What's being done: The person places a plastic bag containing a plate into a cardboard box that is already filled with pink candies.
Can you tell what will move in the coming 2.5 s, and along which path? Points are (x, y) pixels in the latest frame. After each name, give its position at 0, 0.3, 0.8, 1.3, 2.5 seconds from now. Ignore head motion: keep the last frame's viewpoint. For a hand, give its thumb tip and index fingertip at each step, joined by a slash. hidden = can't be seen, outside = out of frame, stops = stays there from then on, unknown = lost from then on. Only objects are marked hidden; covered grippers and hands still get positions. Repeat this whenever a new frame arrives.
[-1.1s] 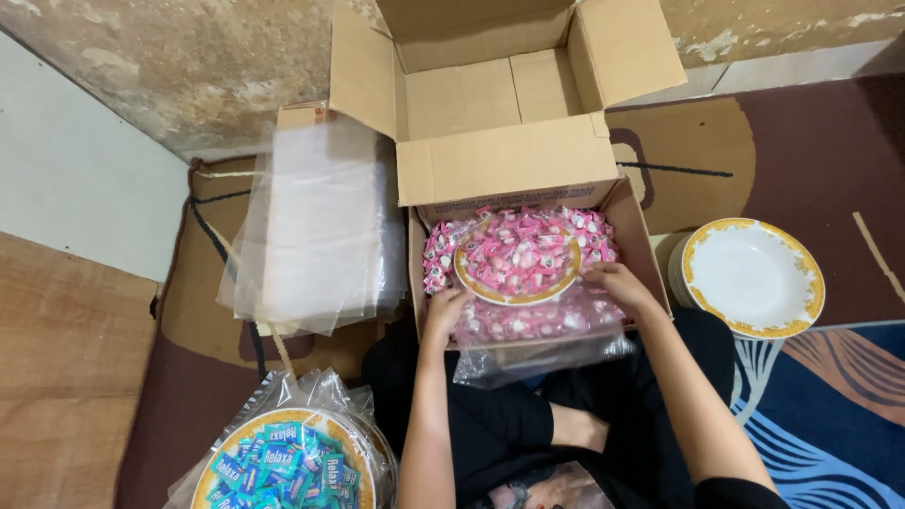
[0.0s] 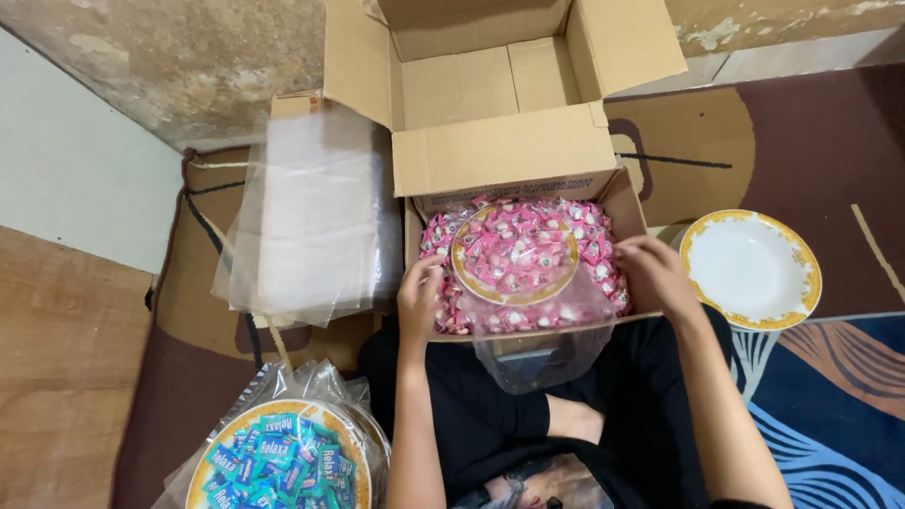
left hand: (449, 279)/(451, 263) (470, 321)/(454, 284) (454, 310)/(457, 302) (458, 300)/(451, 300) (518, 360)/(520, 352)
right hand: (623, 265)/(612, 254) (590, 305)/(589, 277) (588, 304)/(589, 298) (590, 299)/(595, 294) (632, 272)/(627, 263)

